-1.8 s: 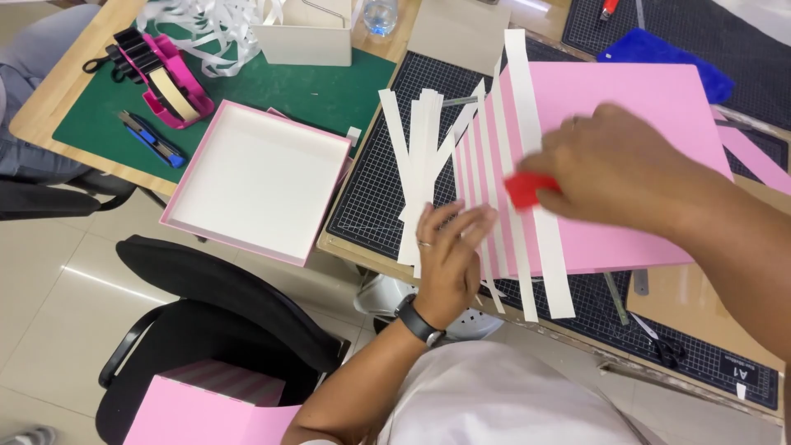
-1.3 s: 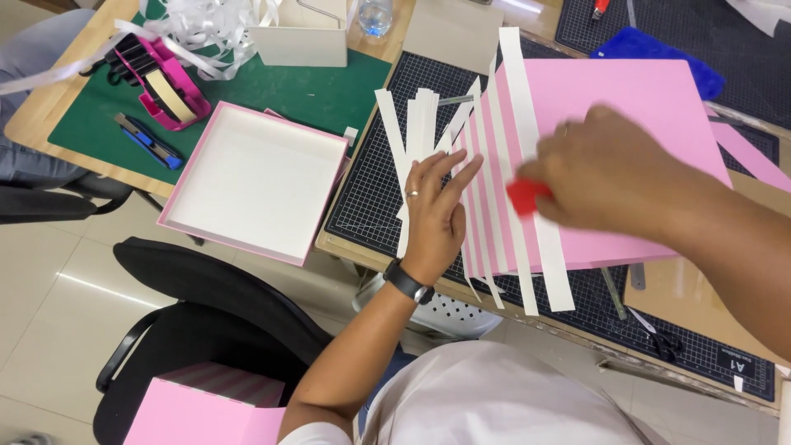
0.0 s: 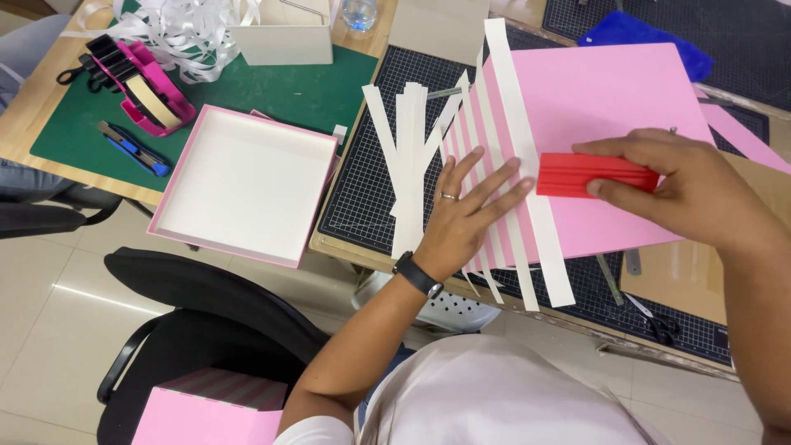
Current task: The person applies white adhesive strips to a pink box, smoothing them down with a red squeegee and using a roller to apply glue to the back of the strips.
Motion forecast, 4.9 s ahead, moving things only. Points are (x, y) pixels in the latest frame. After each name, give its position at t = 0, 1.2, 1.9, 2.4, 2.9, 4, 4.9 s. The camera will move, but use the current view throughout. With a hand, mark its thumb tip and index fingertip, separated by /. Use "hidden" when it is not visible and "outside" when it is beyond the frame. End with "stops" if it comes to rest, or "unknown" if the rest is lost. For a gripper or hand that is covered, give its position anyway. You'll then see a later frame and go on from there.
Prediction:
pink box with white stripes: (581, 155) (609, 159) (616, 157) stops
red squeegee: (591, 176) (583, 188) (583, 190) (580, 189) (583, 190) (542, 244) (564, 214)
left hand: (466, 198)/(527, 182) (455, 228)/(540, 215) (483, 234)/(549, 234) (482, 236)/(538, 225) (484, 251)/(543, 260) (537, 264)/(495, 201) (543, 264)/(541, 268)
right hand: (597, 190)/(577, 151) (590, 201)/(577, 158) (590, 203)/(578, 161) (587, 203)/(576, 160) (590, 203)/(578, 161) (555, 252)/(530, 220) (572, 234)/(561, 192)

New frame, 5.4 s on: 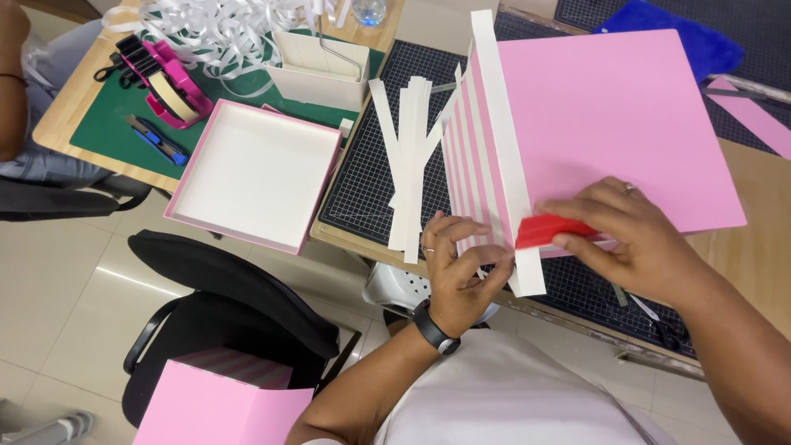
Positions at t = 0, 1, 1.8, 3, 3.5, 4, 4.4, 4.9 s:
pink box with white stripes: (591, 142) (582, 145) (574, 145) (574, 151) (596, 148) (598, 149) (605, 145) (597, 136)
red squeegee: (551, 230) (496, 105) (483, 165) (556, 139) (563, 151) stops
left hand: (511, 252)/(503, 259) (512, 248)/(518, 231) (510, 247)/(515, 225) (505, 256)/(455, 177) (494, 210)/(501, 169) (508, 172)/(519, 155) (507, 192)/(521, 183) (516, 231)/(511, 224)
right hand: (564, 245)/(543, 206) (510, 109)/(490, 72) (501, 163)/(495, 154) (556, 155)/(530, 113) (560, 163)/(563, 118) (557, 167)/(558, 120) stops

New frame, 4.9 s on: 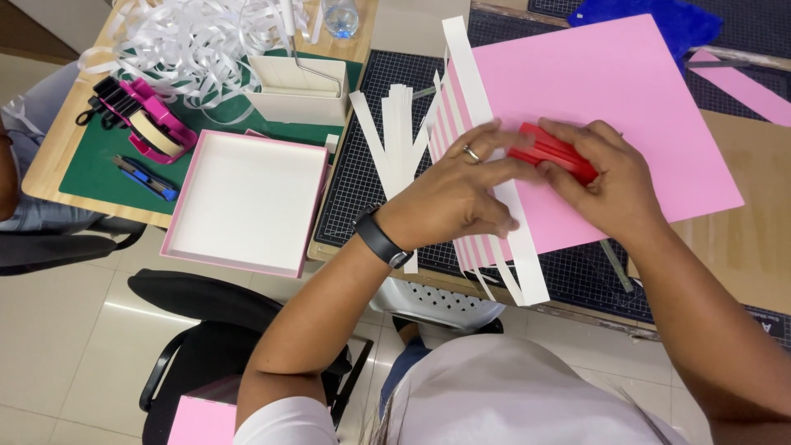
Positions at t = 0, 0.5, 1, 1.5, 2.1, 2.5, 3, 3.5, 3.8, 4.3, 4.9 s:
pink box with white stripes: (583, 136) (583, 135) (581, 135) (578, 133) (566, 130) (568, 128) (570, 131) (583, 135) (592, 136) stops
red squeegee: (551, 152) (549, 153) (548, 155) (547, 153) (544, 154) (526, 184) (477, 38) (493, 111) (529, 215) (515, 159) (516, 159)
left hand: (513, 239)/(507, 234) (532, 238)/(516, 239) (500, 218)/(505, 208) (475, 122)/(477, 111) (457, 62)/(457, 53) (417, 42)/(411, 17) (427, 34)/(426, 16) (465, 53)/(417, 12) (465, 50)/(419, 8) (462, 50)/(413, 7) (464, 52)/(406, 9)
right hand: (544, 169)/(544, 122) (545, 169)/(546, 122) (541, 170)/(542, 123) (543, 170)/(544, 120) (544, 173)/(542, 124) (533, 200)/(528, 162) (483, 45)/(486, 26) (510, 115)/(503, 103) (555, 217)/(540, 210) (534, 161)/(503, 156) (537, 160)/(525, 150)

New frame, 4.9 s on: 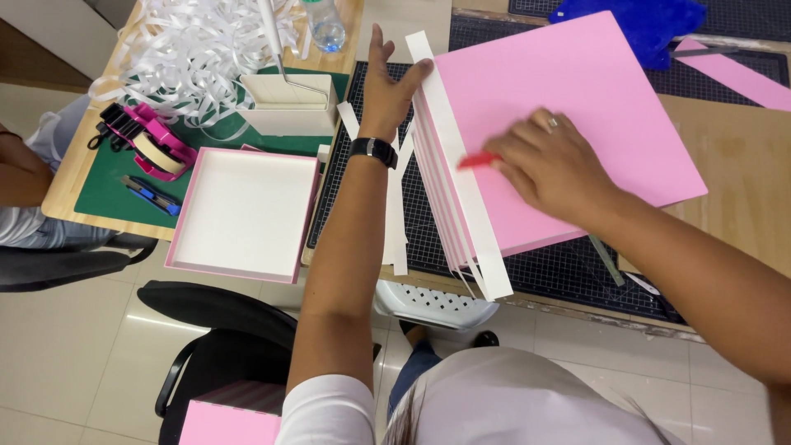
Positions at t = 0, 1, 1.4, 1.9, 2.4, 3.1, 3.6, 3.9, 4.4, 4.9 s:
red squeegee: (477, 161) (459, 128) (490, 223) (482, 226) (758, 183) (598, 249) stops
steel ruler: (630, 238) (630, 238) (630, 238) (630, 238) (630, 238) (628, 226) (633, 220) (728, 153) (576, 127) (477, 165)
left hand: (426, 61)/(372, 24) (428, 60)/(371, 24) (425, 61)/(371, 25) (423, 61)/(369, 25) (467, 105)/(453, 59) (500, 251)/(494, 208) (445, 241)/(454, 227) (393, 228)/(400, 232) (396, 143)/(426, 110) (388, 72)/(416, 56)
right hand: (496, 161)/(486, 151) (477, 129)/(470, 118) (514, 215)/(501, 210) (510, 216)/(494, 215) (746, 182)/(778, 170) (617, 233)/(626, 226) (629, 226)/(636, 221) (734, 223)/(745, 214) (590, 251)/(589, 255) (516, 255)/(509, 263)

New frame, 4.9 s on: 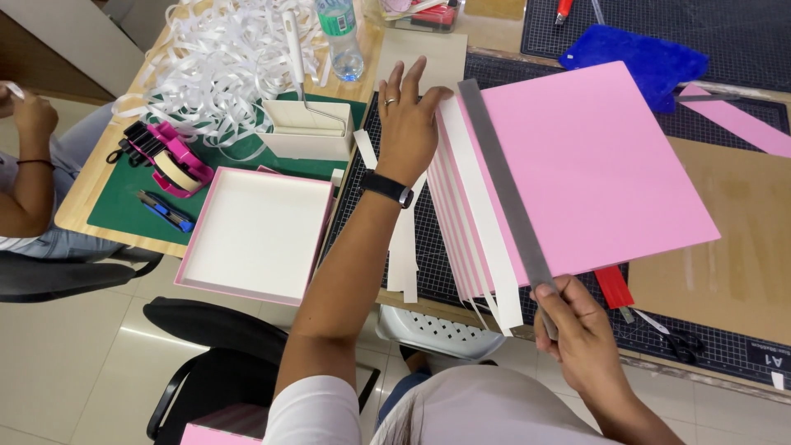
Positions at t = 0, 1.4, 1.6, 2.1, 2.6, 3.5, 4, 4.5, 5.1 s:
left hand: (419, 109)/(447, 96) (430, 140)/(476, 117) (429, 140)/(476, 117) (427, 143)/(475, 118) (424, 142)/(476, 116) (426, 157)/(481, 134) (426, 154)/(481, 134) (425, 156)/(480, 132) (440, 152)/(484, 138)

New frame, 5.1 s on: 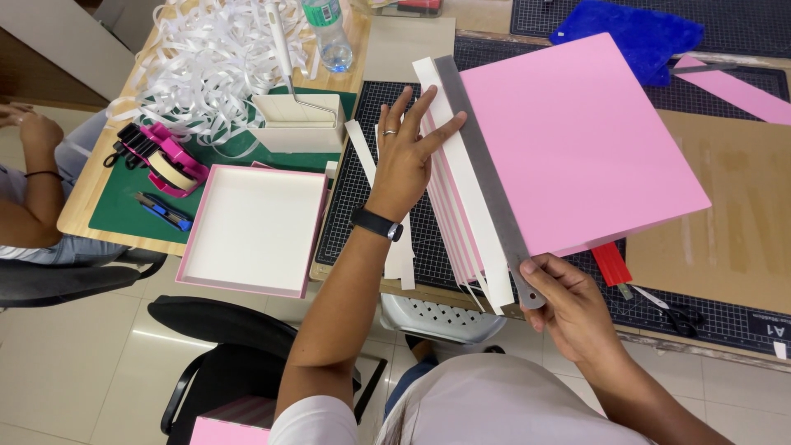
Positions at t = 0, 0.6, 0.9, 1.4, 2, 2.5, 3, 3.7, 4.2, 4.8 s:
white paper strip: hidden hidden hidden hidden hidden (393, 201) (392, 183) (308, 167) (757, 284) (686, 207)
left hand: (424, 136)/(466, 119) (425, 136)/(466, 118) (425, 136)/(466, 118) (425, 135)/(466, 118) (408, 142)/(459, 110) (389, 199)/(369, 188) (401, 206)/(392, 193) (310, 180)/(301, 183) outside (691, 206)/(670, 215)
right hand: (527, 265)/(517, 275) (528, 266)/(518, 277) (527, 265)/(518, 275) (526, 266)/(516, 275) (542, 264)/(525, 272) (589, 275)/(549, 282) (594, 283)/(559, 288) (734, 295)/(691, 287) outside/(758, 360) (695, 294)/(685, 292)

